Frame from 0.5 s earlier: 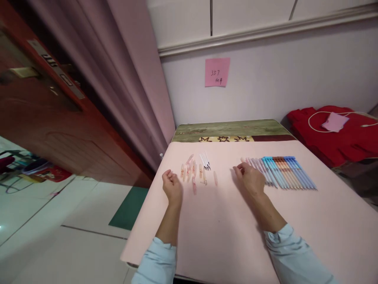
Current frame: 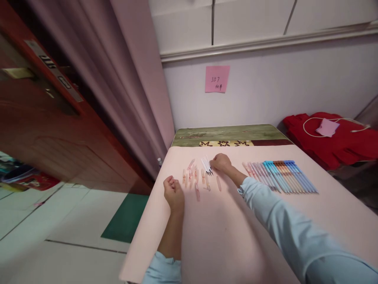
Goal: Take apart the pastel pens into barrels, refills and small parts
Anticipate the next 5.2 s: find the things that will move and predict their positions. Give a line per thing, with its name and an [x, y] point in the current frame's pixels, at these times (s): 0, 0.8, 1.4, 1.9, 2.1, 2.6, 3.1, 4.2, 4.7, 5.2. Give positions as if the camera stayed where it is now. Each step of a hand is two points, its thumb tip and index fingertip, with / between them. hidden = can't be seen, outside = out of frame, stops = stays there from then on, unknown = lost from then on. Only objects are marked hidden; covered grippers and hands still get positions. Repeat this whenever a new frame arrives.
white pen refill: [209, 165] [219, 161] [235, 173] [246, 167] [248, 165] [247, 166] [243, 169] [226, 176] [230, 167] [229, 166]
translucent pink lower pen barrel: [219, 183] [219, 183] [219, 183] [220, 179] [226, 179] [229, 179] [230, 179] [229, 185] [230, 177] [229, 176]
left hand: [177, 181]/[172, 177] [177, 180]/[173, 176] [195, 177]/[193, 176] [221, 183]/[220, 185] [227, 184]/[226, 186] [231, 184]/[229, 185] [232, 184]/[230, 185] [222, 177]/[221, 177] [193, 189]/[191, 193] [200, 184]/[198, 188]
right hand: [214, 164]/[215, 164] [221, 164]/[222, 168] [233, 176]/[234, 178] [243, 166]/[241, 171] [247, 165]/[246, 170] [245, 166]/[244, 171] [242, 169]/[241, 173] [228, 181]/[227, 178] [231, 176]/[230, 174] [232, 176]/[229, 174]

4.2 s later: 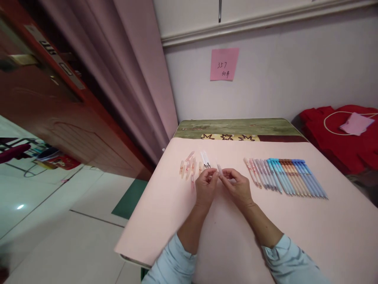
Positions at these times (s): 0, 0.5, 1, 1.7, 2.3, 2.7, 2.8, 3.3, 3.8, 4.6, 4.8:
white pen refill: [220, 171] [227, 162] [226, 161] [214, 166] [214, 167] hidden hidden hidden hidden hidden hidden
translucent pink lower pen barrel: [224, 180] [228, 172] [227, 171] [220, 172] [219, 172] [223, 170] [223, 170] [222, 170] stops
pink upper pen barrel: [193, 182] [193, 182] [190, 178] [199, 157] [203, 159] [207, 159] stops
left hand: [215, 172]/[215, 171] [187, 181]/[185, 185] [193, 177]/[190, 181] [203, 157]/[204, 160] [206, 158]/[206, 162] [212, 160]/[210, 162] [212, 160]/[211, 162] [212, 160]/[212, 161] [214, 161]/[213, 162] [216, 162]/[215, 162] [216, 162]/[215, 162]
right hand: [222, 176]/[222, 173] [227, 172]/[226, 170] [228, 171]/[226, 169] [224, 174]/[222, 173] [223, 175]/[222, 174] [225, 172]/[228, 170] stops

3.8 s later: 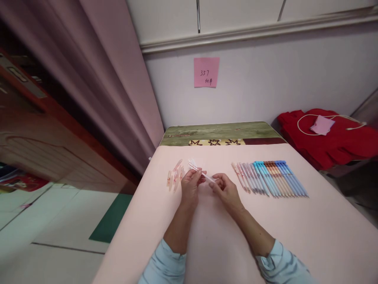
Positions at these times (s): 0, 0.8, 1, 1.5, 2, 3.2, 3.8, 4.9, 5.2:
translucent pink lower pen barrel: [212, 181] [212, 182] [211, 182] [207, 180] [213, 180] [237, 179] [237, 179] [238, 185] [238, 185]
pink upper pen barrel: [197, 170] [197, 170] [198, 169] [199, 168] [207, 167] [231, 168] [233, 170] stops
left hand: [202, 171]/[202, 171] [204, 172]/[203, 172] [205, 172]/[204, 172] [205, 172]/[204, 171] [208, 173]/[204, 172] [175, 177]/[174, 176] [157, 180]/[156, 179] [158, 180]/[157, 178] [165, 179]/[166, 178]
right hand: [211, 183]/[213, 182] [211, 183]/[211, 183] [213, 181]/[211, 189] [210, 182]/[210, 188] [215, 181]/[217, 183] [242, 175]/[244, 178] [234, 178]/[237, 177] [199, 172]/[202, 175] [197, 172]/[200, 173]

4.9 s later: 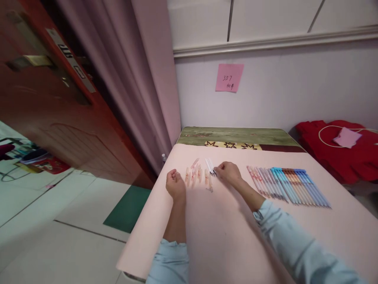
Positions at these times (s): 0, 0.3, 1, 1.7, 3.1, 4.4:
white pen refill: [212, 166] [211, 166] [203, 173] [193, 168] [192, 170] [197, 171]
left hand: [177, 174]/[176, 171] [186, 172]/[186, 172] [206, 173]/[206, 174] [193, 166]/[192, 172] [193, 167]/[191, 172] [198, 169]/[196, 174]
right hand: [217, 170]/[219, 173] [214, 170]/[217, 171] [209, 178]/[209, 178] [213, 183]/[216, 182] [214, 185]/[212, 183] [212, 186]/[210, 182]

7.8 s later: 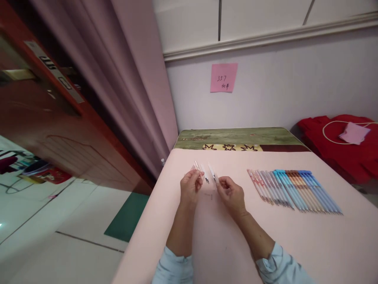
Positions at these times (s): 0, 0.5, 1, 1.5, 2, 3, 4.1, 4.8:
white pen refill: [212, 172] [205, 182] [208, 179] hidden hidden hidden hidden hidden
translucent pink lower pen barrel: [216, 181] [211, 188] [214, 184] [217, 181] [216, 181] [215, 181] [213, 182] [218, 180]
pink upper pen barrel: [197, 168] [190, 169] [197, 171] [199, 171] [198, 172] [199, 171] [201, 170] [209, 169]
left hand: [200, 172]/[200, 173] [194, 171]/[194, 168] [202, 172]/[200, 171] [205, 172]/[202, 173] [204, 172]/[201, 172] [205, 172]/[203, 173] [209, 174]/[205, 174] [216, 175]/[212, 172]
right hand: [218, 185]/[219, 183] [214, 191]/[212, 190] [217, 186]/[216, 181] [219, 182]/[220, 181] [215, 184]/[218, 178] [218, 182]/[218, 187] [214, 184]/[215, 183] [218, 181]/[218, 181]

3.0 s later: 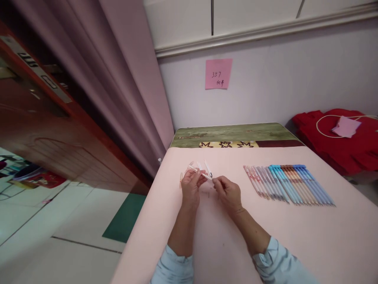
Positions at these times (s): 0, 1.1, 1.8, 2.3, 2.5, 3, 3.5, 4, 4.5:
translucent pink lower pen barrel: [211, 179] [210, 180] [214, 178] hidden hidden hidden [249, 192] stops
pink upper pen barrel: [196, 170] [197, 168] [205, 167] [249, 170] [249, 171] [246, 173] stops
left hand: [201, 171]/[199, 171] [205, 172]/[202, 172] [212, 173]/[208, 170] [198, 170]/[197, 171] [184, 170]/[183, 170] [172, 177]/[171, 177] [171, 175]/[172, 176] [184, 173]/[184, 174] [188, 173]/[187, 173]
right hand: [214, 180]/[214, 184] [210, 182]/[212, 181] [214, 179]/[214, 179] [253, 180]/[254, 179] [253, 181]/[257, 182] [233, 183]/[237, 189] [201, 178]/[205, 184] [200, 179]/[203, 186] [209, 167]/[212, 172]

